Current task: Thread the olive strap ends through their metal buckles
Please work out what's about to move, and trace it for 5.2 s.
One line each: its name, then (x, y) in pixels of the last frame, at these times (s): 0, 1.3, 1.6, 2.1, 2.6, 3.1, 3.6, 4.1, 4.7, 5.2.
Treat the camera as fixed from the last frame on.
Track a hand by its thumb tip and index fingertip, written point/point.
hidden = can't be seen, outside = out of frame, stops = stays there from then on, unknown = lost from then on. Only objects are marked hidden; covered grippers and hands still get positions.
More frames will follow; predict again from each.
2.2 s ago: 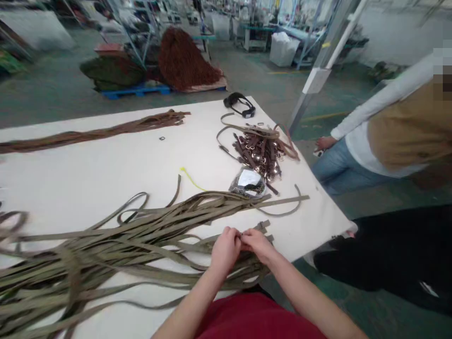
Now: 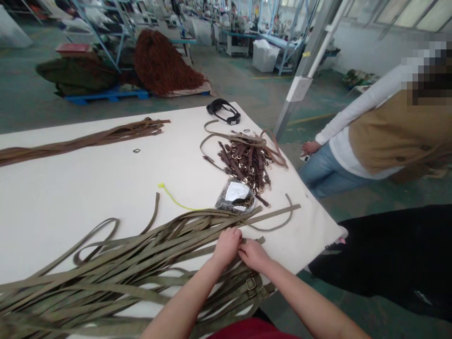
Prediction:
olive strap: (210, 249) (225, 239) (232, 244) (236, 247) (238, 249) (235, 247) (247, 254) (243, 251) (240, 250) (243, 261)
metal buckle: hidden (245, 223) (240, 247) (241, 246) (243, 245) (253, 242) (256, 249) (250, 245) (241, 249) (245, 256)
left hand: (237, 240)/(238, 240) (232, 242)/(231, 242) (241, 252)/(237, 247) (237, 252)/(238, 249) (240, 254)/(247, 245) (236, 250)/(236, 257) (244, 260)/(243, 265) (238, 253)/(236, 261) (235, 252)/(234, 258) (244, 264)/(247, 262)
right hand: (241, 252)/(238, 253) (247, 223)/(246, 218) (245, 248)/(243, 242) (239, 255)/(237, 255) (243, 255)/(240, 245) (256, 247)/(252, 236) (261, 255)/(255, 245) (253, 250)/(250, 242) (243, 254)/(239, 243) (242, 258)/(246, 257)

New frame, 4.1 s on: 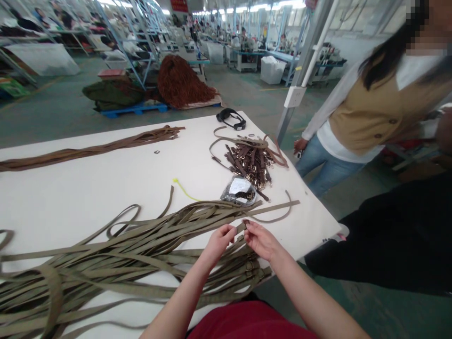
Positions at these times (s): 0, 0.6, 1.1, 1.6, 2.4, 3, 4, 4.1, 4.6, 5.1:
olive strap: (239, 228) (237, 228) (239, 236) (239, 242) (242, 237) (227, 253) hidden hidden hidden hidden
metal buckle: (246, 223) (238, 227) (241, 232) (242, 239) (248, 235) hidden hidden hidden hidden hidden
olive strap: hidden hidden hidden hidden hidden (217, 225) (239, 225) (240, 224) (227, 209) (237, 223)
metal buckle: hidden hidden hidden hidden hidden hidden hidden hidden (245, 202) (244, 230)
left hand: (235, 229)/(233, 237) (232, 227)/(232, 234) (239, 236)/(243, 237) (240, 241)/(239, 244) (239, 243)/(237, 233) (204, 237)/(209, 231) (236, 228)/(236, 236) (235, 228)/(235, 235) (231, 212)/(231, 217) (245, 228)/(245, 232)
right hand: (248, 227)/(246, 222) (239, 231)/(237, 223) (238, 234)/(243, 235) (239, 243)/(241, 242) (255, 231)/(255, 229) (236, 244)/(237, 246) (248, 194)/(248, 196) (248, 194)/(248, 196) (245, 201)/(244, 204) (248, 231)/(244, 225)

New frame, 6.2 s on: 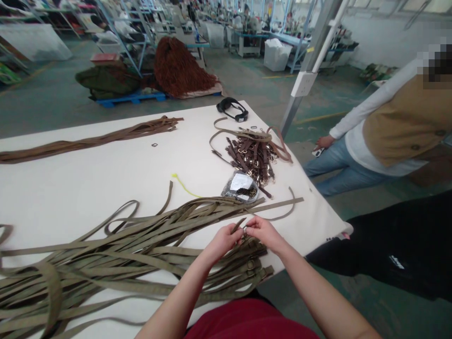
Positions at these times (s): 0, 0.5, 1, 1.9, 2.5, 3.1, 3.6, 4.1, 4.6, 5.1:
olive strap: (237, 226) (244, 226) (260, 242) (237, 242) (246, 242) (249, 239) (246, 238) (255, 241) (244, 242) (231, 235)
metal buckle: (245, 230) (257, 220) (263, 240) (243, 240) (250, 240) (253, 237) (250, 237) (261, 238) (248, 239) (240, 224)
left hand: (245, 230)/(241, 236) (244, 230)/(245, 238) (257, 247)/(257, 247) (242, 245)/(240, 242) (245, 244)/(245, 245) (257, 242)/(251, 234) (255, 242)/(251, 237) (253, 245)/(251, 250) (245, 247)/(239, 251) (205, 227)/(207, 223)
right hand: (246, 230)/(247, 227) (259, 222)/(257, 220) (262, 241)/(259, 239) (245, 246)/(249, 246) (249, 245)/(252, 245) (261, 239)/(256, 236) (254, 240)/(253, 238) (269, 235)/(263, 228) (253, 250)/(252, 242) (237, 239)/(240, 235)

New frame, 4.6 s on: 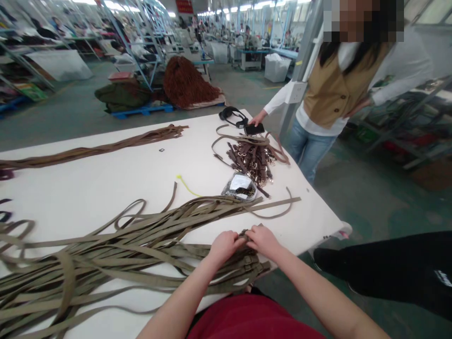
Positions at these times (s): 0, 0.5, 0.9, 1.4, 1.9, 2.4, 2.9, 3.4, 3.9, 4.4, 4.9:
olive strap: (242, 236) (229, 232) hidden hidden hidden hidden hidden hidden hidden hidden hidden
metal buckle: (245, 234) (238, 221) hidden hidden hidden hidden hidden hidden hidden hidden hidden
olive strap: hidden (214, 220) (213, 224) (240, 220) (239, 213) (245, 226) (243, 229) (246, 231) (238, 223) (245, 230) (251, 240)
metal buckle: hidden hidden hidden hidden (249, 213) (253, 220) (253, 221) (251, 224) (259, 229) (263, 239) (259, 238)
left hand: (242, 240)/(236, 245) (205, 223)/(207, 221) (206, 225)/(207, 225) (235, 223)/(237, 225) (237, 216)/(239, 218) (243, 231)/(243, 222) (237, 238)/(240, 236) (245, 235)/(245, 238) (234, 230)/(233, 238) (242, 238)/(241, 243) (248, 247)/(245, 257)
right hand: (249, 244)/(249, 237) (235, 235)/(239, 232) (248, 196)/(246, 196) (247, 192)/(247, 194) (255, 214)/(253, 216) (252, 224)/(253, 225) (253, 223)/(256, 226) (252, 223)/(254, 228) (262, 237)/(257, 223) (268, 238)/(263, 233) (262, 244)/(260, 237)

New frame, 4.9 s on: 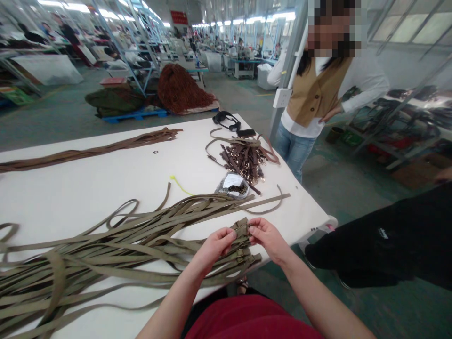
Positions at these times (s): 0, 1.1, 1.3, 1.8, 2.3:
olive strap: (240, 227) (230, 225) (230, 230) (238, 232) (233, 229)
metal buckle: (248, 226) (234, 226) (232, 230) (242, 231) (246, 226)
left hand: (237, 232)/(235, 242) (229, 227)/(228, 232) (228, 231)/(226, 234) (244, 244)/(242, 229) (221, 235)/(219, 232)
right hand: (250, 229)/(249, 225) (231, 227)/(237, 229) (231, 231)/(234, 231) (246, 233)/(245, 228) (257, 223)/(255, 221)

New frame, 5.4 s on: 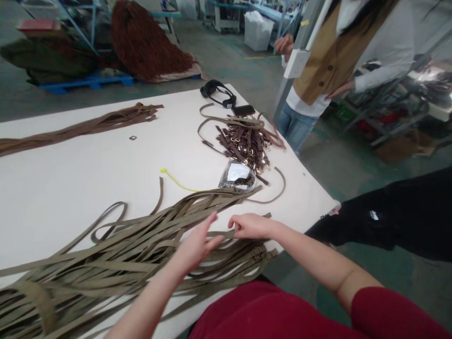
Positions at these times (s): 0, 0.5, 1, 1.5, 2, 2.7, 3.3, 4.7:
olive strap: (227, 234) (240, 220) (236, 216) (241, 208) (252, 218) (245, 222) (254, 230) (244, 226)
metal buckle: hidden hidden hidden (253, 219) (264, 234) (255, 221) (264, 234) (249, 227)
left hand: (221, 235)/(217, 218) (232, 222)/(232, 231) (229, 222)/(232, 222) (245, 218)/(244, 217) (259, 232)/(257, 232) (248, 236)/(247, 239) (262, 240)/(263, 233) (246, 227)/(248, 231)
right hand: (239, 236)/(232, 228) (251, 186)/(247, 185) (245, 183)/(246, 185) (258, 220)/(250, 216) (266, 238)/(258, 234) (259, 224)/(257, 217) (263, 240)/(261, 234) (248, 228)/(250, 228)

